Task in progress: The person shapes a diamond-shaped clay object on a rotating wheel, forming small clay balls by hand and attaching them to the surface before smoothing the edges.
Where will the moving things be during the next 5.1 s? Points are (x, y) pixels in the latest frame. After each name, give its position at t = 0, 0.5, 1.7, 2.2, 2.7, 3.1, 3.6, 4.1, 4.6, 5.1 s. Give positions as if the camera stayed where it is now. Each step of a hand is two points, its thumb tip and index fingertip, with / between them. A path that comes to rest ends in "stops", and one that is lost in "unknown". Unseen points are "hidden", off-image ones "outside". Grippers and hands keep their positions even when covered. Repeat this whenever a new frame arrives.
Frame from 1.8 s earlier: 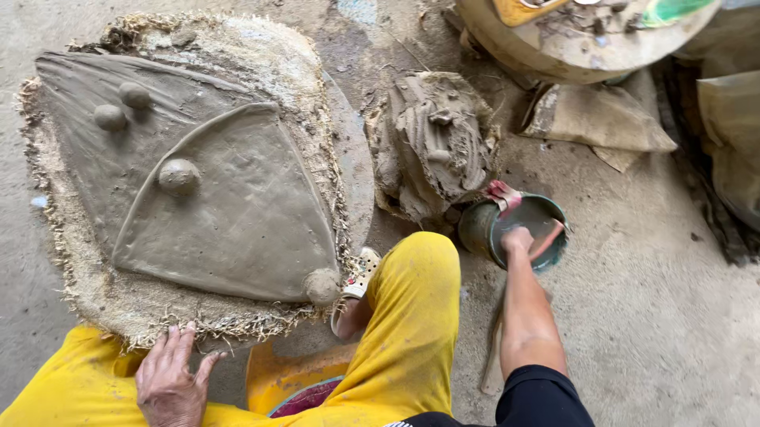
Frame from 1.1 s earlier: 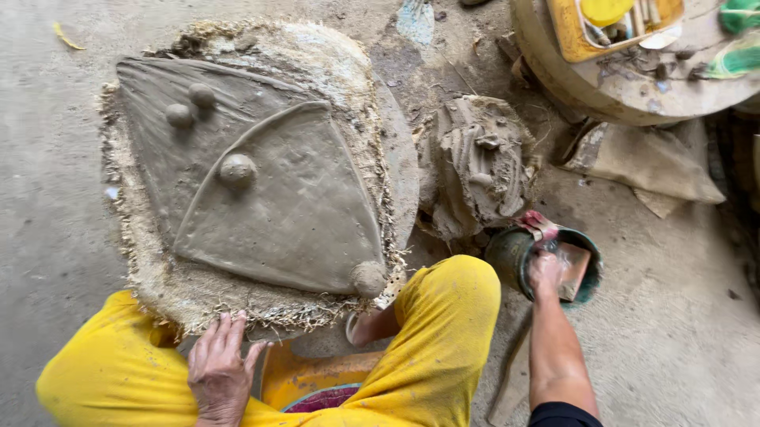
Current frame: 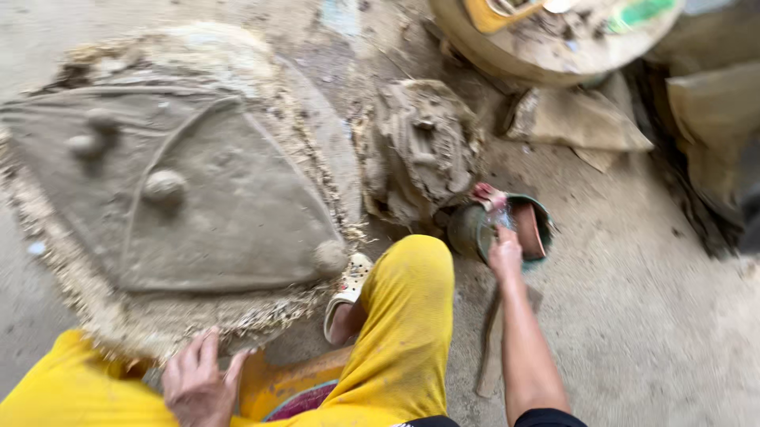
diamond-shaped clay slab: (178, 192) (163, 173) (178, 165) (180, 162) (180, 162) (180, 160) (177, 162) (182, 160) (178, 162) (180, 168)
frayed woven sack mat: (178, 196) (163, 179) (176, 177) (180, 174) (180, 174) (181, 171) (177, 170) (181, 166) (176, 171) (176, 177)
round pottery wheel: (208, 196) (184, 186) (193, 181) (193, 178) (193, 178) (196, 175) (190, 180) (193, 180) (190, 186) (191, 194)
left hand: (243, 345)/(211, 324) (258, 335)/(225, 310) (247, 332)/(205, 303) (245, 331)/(205, 302) (239, 332)/(202, 302) (234, 329)/(192, 297) (193, 325)/(166, 289) (166, 308)/(140, 277) (167, 294)/(124, 277) (171, 299)/(123, 280)
right hand: (504, 229)/(507, 224) (556, 199)/(552, 188) (358, 192)/(332, 183) (347, 175)/(365, 160) (368, 179)/(370, 166) (363, 179)/(368, 174) (322, 222)/(331, 181) (303, 242)/(292, 209) (317, 248)/(305, 222) (327, 283)/(301, 260)

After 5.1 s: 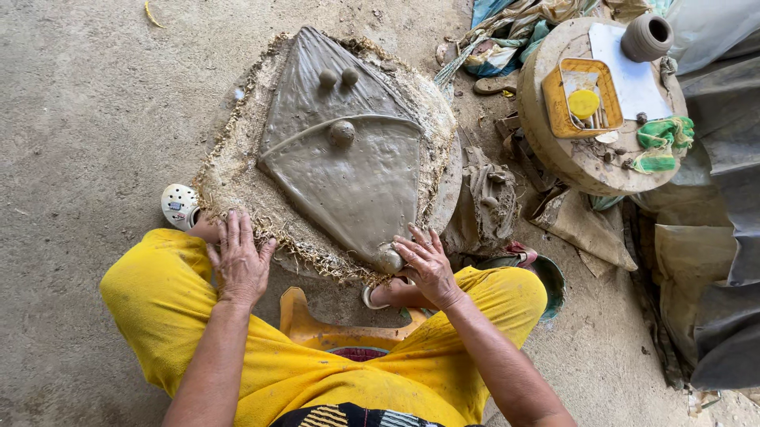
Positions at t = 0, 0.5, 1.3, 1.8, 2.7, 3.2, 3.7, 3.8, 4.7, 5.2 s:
right hand: (402, 272)/(394, 244) (377, 280)/(386, 249) (365, 269)/(379, 248) (379, 286)/(377, 250) (374, 282)/(372, 261) (356, 281)/(344, 253) (361, 287)/(359, 253) (351, 285)/(347, 257) (355, 286)/(348, 271) (365, 289)/(356, 270)

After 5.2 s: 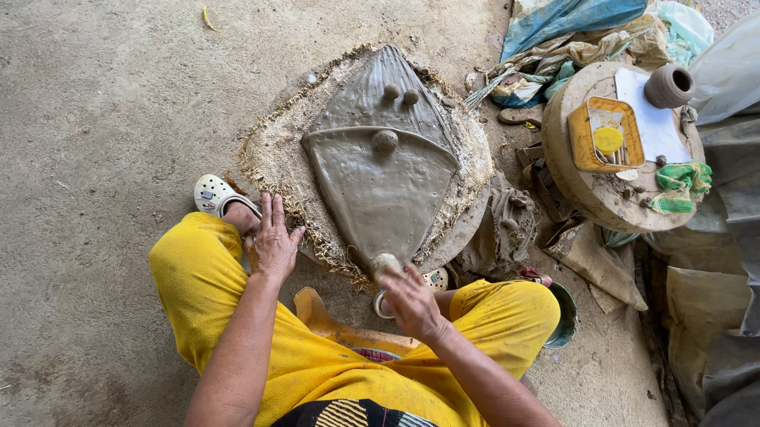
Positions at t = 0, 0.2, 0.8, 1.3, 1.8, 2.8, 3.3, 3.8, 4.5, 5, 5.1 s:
left hand: (304, 227)/(276, 194) (303, 226)/(275, 193) (301, 224)/(277, 190) (265, 190)/(241, 194) (274, 196)/(262, 196) (287, 199)/(262, 196) (287, 200)/(264, 194) (286, 199)/(264, 192) (289, 200)/(268, 192) (292, 204)/(263, 200) (294, 204)/(269, 198)
right hand: (387, 287)/(381, 266) (388, 260)/(395, 227) (391, 274)/(381, 257) (398, 278)/(395, 264) (329, 291)/(340, 247) (336, 273)/(334, 236) (343, 275)/(337, 234) (331, 304)/(349, 253) (351, 265)/(329, 244) (342, 282)/(333, 248) (343, 280)/(333, 248)

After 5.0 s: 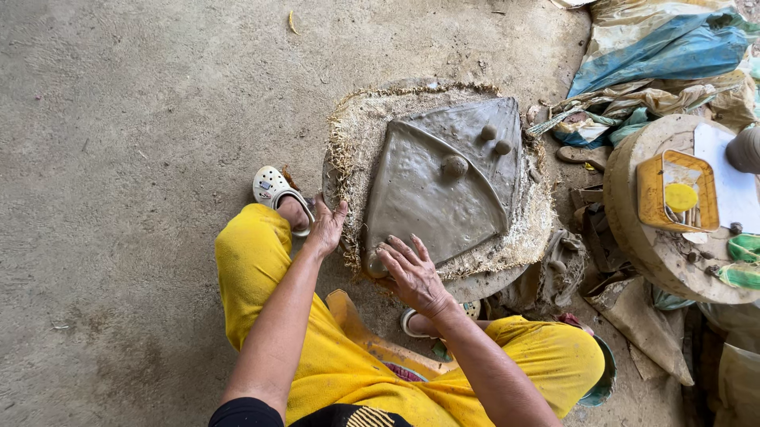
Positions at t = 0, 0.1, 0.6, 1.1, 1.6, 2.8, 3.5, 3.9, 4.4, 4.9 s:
right hand: (381, 284)/(379, 249) (382, 283)/(378, 249) (368, 279)/(346, 263) (373, 276)/(374, 246) (376, 290)/(392, 243) (383, 259)/(369, 244) (370, 297)/(387, 252) (362, 305)/(391, 262) (371, 286)/(385, 251) (381, 274)/(361, 250)

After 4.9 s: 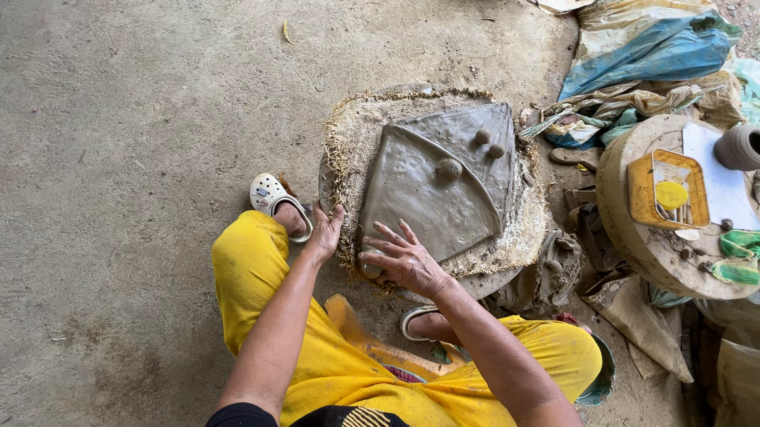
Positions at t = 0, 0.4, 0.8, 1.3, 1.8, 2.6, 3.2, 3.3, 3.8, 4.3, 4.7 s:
left hand: (340, 205)/(320, 198) (339, 203)/(322, 195) (341, 202)/(323, 195) (340, 200)/(321, 193) (339, 201)/(319, 194) (339, 203)/(324, 195) (314, 204)/(317, 212) (303, 200)/(308, 210) (264, 205)/(273, 214) (285, 201)/(288, 213) (295, 200)/(294, 211)
right hand: (381, 278)/(361, 255) (380, 281)/(367, 249) (377, 280)/(358, 253) (372, 280)/(362, 248) (373, 278)/(364, 247) (359, 298)/(385, 250) (390, 304)/(388, 298) (411, 300)/(408, 295) (482, 299)/(488, 292) (477, 308)/(484, 297) (476, 313)/(480, 303)

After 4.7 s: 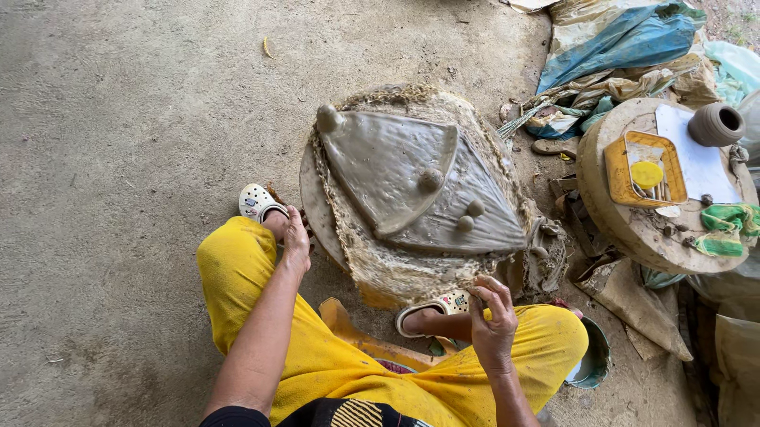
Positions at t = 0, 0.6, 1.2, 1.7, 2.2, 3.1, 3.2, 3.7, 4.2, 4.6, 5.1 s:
diamond-shaped clay slab: (416, 180) (417, 186) (417, 188) (418, 185) (411, 198) (405, 208) stops
frayed woven sack mat: (416, 192) (415, 192) (413, 191) (412, 188) (409, 202) (403, 215) stops
left hand: (289, 206)/(289, 217) (302, 201)/(302, 210) (305, 198)/(298, 203) (321, 208)/(286, 201) (316, 222)/(292, 222) (310, 224)/(292, 226) stops
right hand: (470, 298)/(473, 288) (468, 299)/(469, 291) (468, 302)/(468, 294) (472, 298)/(474, 290) (471, 127)/(451, 120) (428, 92)/(422, 100) (424, 93)/(421, 98) (400, 111)/(417, 103) (416, 101)/(415, 92) stops

